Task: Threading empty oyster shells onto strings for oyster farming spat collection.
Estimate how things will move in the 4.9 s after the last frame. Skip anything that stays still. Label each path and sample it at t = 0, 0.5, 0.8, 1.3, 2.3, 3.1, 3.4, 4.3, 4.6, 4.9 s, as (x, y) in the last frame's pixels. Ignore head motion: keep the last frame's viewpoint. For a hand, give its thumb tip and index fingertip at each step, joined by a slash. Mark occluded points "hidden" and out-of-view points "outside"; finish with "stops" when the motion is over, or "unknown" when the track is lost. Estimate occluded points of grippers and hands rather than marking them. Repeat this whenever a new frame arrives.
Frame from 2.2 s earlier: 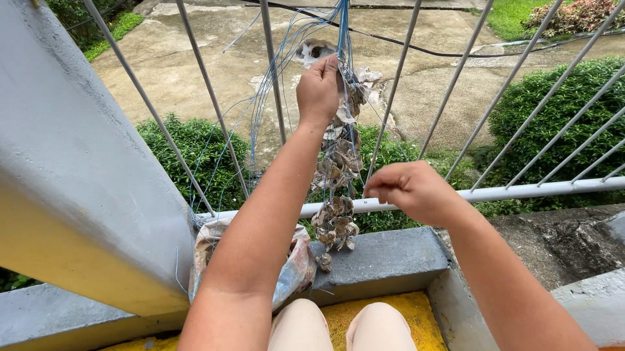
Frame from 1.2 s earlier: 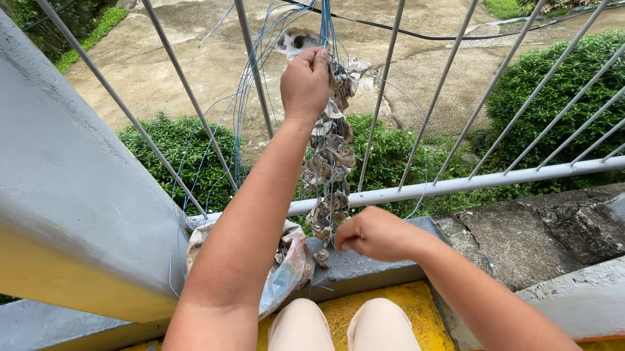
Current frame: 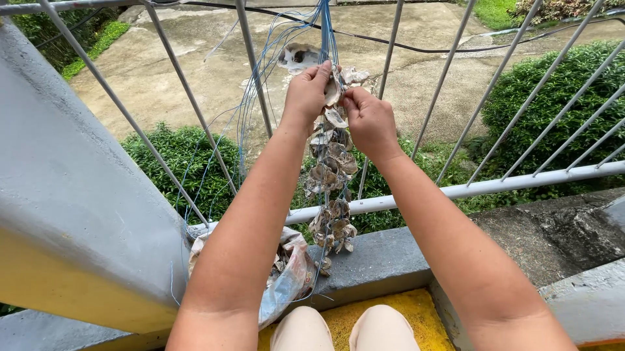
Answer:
blue nylon string: (326, 210) (356, 187) (346, 194) (330, 205) (332, 208) (350, 289) (359, 292) (365, 307) (367, 316) (368, 323)
white and brown oyster shell: (333, 90) (343, 72) (336, 80) (346, 87) (347, 95) (340, 103) stops
left hand: (329, 63)/(339, 71) (329, 65)/(338, 60) (314, 70)/(334, 57) (338, 65)/(347, 78) (339, 69)/(340, 89) (212, 289)/(200, 270) (240, 267)/(240, 261) (243, 263)/(239, 246) (227, 259)/(225, 252) (221, 265)/(219, 262)
right hand: (346, 97)/(342, 97) (365, 82)/(359, 86) (355, 97)/(354, 103) (354, 81)/(351, 99) (353, 117)/(344, 124) (354, 254)/(349, 255) (354, 275)/(349, 275) stops

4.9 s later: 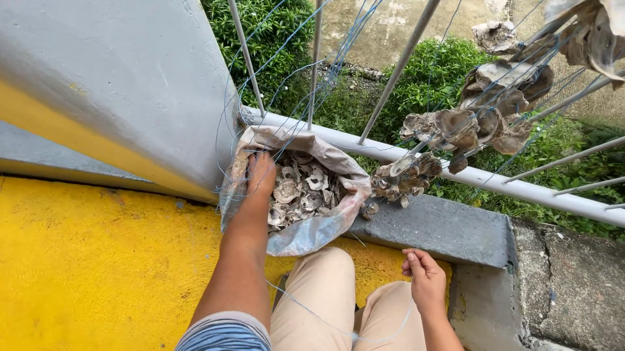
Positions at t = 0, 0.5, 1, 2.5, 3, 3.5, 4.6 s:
blue nylon string: (408, 307) (428, 240) (461, 262) (444, 260) (464, 288) outside outside
large tan oyster shell: hidden (329, 189) (409, 224) (419, 277) (418, 239) (420, 285) (415, 282)
left hand: (272, 166)/(270, 161) (321, 186)/(324, 181) (379, 229)/(393, 219) (414, 271)/(423, 261) (405, 240)/(407, 228) (425, 273)/(435, 263) (420, 266)/(430, 260)
right hand: (412, 255)/(405, 251) (436, 238)/(427, 236) (440, 260)/(428, 258) (437, 274)/(439, 245) (463, 252)/(469, 232) (434, 270)/(428, 256) (417, 272)/(419, 254)

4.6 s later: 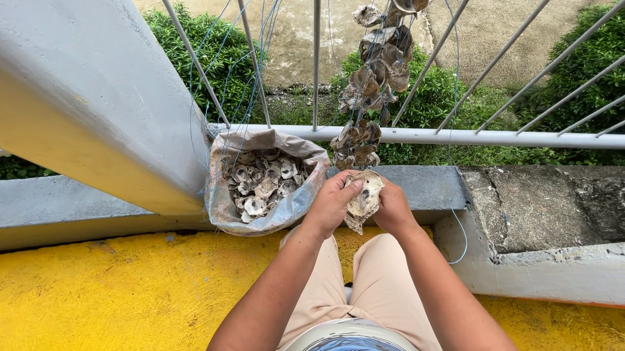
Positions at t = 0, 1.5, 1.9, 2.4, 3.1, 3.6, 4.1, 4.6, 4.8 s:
blue nylon string: (456, 216) (442, 149) (350, 236) (368, 191) (372, 203) (489, 75) (394, 43) (401, 33) (393, 55)
large tan oyster shell: (362, 198) (360, 184) (341, 173) (367, 169) (389, 95) (390, 89) (382, 95) (387, 92) (388, 91)
left hand: (360, 181)/(367, 177) (352, 192)/(361, 181) (338, 170)/(343, 157) (365, 171)/(371, 153) (388, 84)/(394, 73) (403, 88)/(393, 64) (380, 67)/(385, 81) (387, 65)/(381, 55) (384, 66)/(380, 44)
right hand: (363, 192)/(361, 178) (418, 197)/(434, 165) (361, 248)/(359, 244) (374, 191)/(371, 184) (375, 218)/(371, 213) (519, 93)/(505, 99) (396, 30)/(394, 24) (400, 37)/(393, 33) (396, 41)/(388, 33)

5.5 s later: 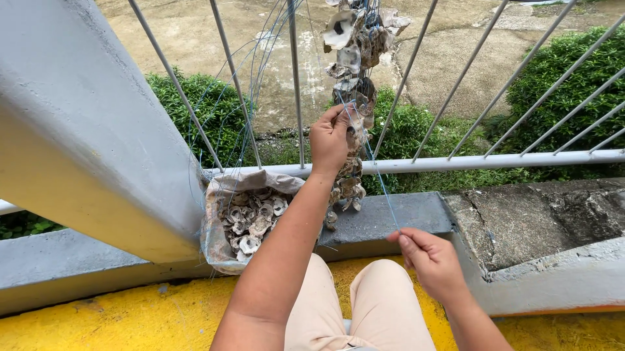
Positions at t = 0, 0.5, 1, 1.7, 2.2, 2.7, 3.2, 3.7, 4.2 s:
blue nylon string: (385, 193) (389, 175) (358, 119) (360, 140) (363, 140) (370, 144) (355, 185) (378, 208) (367, 225)
large tan oyster shell: (355, 129) (357, 133) (352, 136) (363, 128) (364, 130) (370, 121) (356, 131) (360, 122) (360, 122)
left hand: (347, 110)/(352, 106) (354, 114)/(356, 107) (354, 118)/(350, 104) (361, 113)/(363, 110) (361, 117)/(367, 116) (366, 116)/(367, 114) (342, 151)/(335, 137) (290, 245)/(291, 248) (301, 220)/(301, 220)
right hand: (404, 239)/(392, 238) (378, 261)/(357, 263) (364, 124)/(364, 118) (361, 148)/(362, 149) (377, 141)/(369, 160) (382, 146)/(374, 161) (356, 190)/(348, 192) (387, 181)/(381, 180) (351, 228)/(349, 225)

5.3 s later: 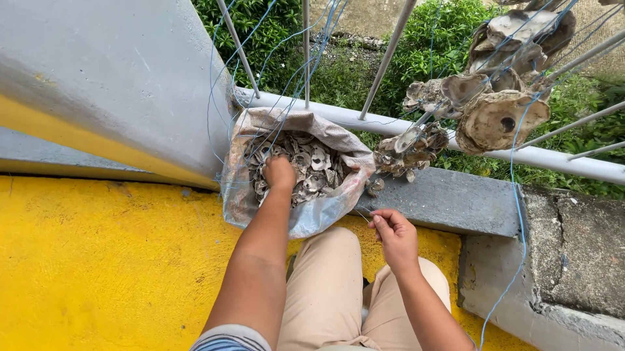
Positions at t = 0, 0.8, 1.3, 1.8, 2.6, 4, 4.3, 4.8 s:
blue nylon string: (522, 249) (534, 277) (536, 289) (523, 288) (407, 223) (383, 268) (391, 259) (407, 250)
small grey oyster shell: hidden (358, 199) (373, 214) (370, 216) (376, 225) (388, 246) (403, 238) (405, 240)
left hand: (286, 166)/(284, 160) (359, 203)/(356, 196) (372, 216)/(373, 211) (369, 220)/(373, 209) (387, 227)/(391, 216) (390, 250)/(399, 239) (406, 240)/(416, 233) (410, 243)/(419, 239)
right hand: (376, 218)/(372, 214) (397, 223)/(397, 218) (395, 230)/(396, 224) (392, 233)/(392, 226) (388, 237)/(384, 225) (384, 292)/(383, 286) (386, 300)/(385, 282) (398, 260)/(399, 256)

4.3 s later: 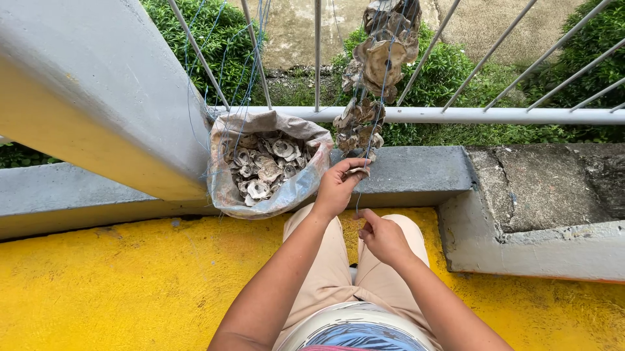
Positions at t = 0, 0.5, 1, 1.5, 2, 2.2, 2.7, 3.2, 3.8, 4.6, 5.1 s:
blue nylon string: (358, 200) (365, 181) (367, 205) (381, 177) (374, 157) (368, 158) (366, 161) (356, 166) (356, 162) (351, 183) (352, 173)
small grey oyster shell: (359, 172) (360, 169) (367, 189) (368, 192) (366, 191) (365, 190) (361, 190) (357, 187) (353, 184) (341, 166) (349, 169)
left hand: (362, 172)/(368, 164) (364, 170)/(369, 165) (360, 190)/(373, 178) (366, 194)/(373, 180) (363, 179)/(372, 187) (360, 175)/(370, 183) (356, 172)/(366, 177) (354, 172)/(362, 175) (345, 166)/(357, 171) (340, 155)/(346, 155) (350, 158)/(356, 158)
right hand: (361, 235)/(358, 221) (360, 191)/(360, 188) (365, 222)/(365, 218) (386, 184)/(389, 178) (380, 154)/(380, 150) (369, 160)/(369, 156) (367, 164)/(376, 156) (360, 172)/(359, 167) (356, 170)/(358, 167) (370, 204)/(363, 197) (349, 186)/(355, 181)

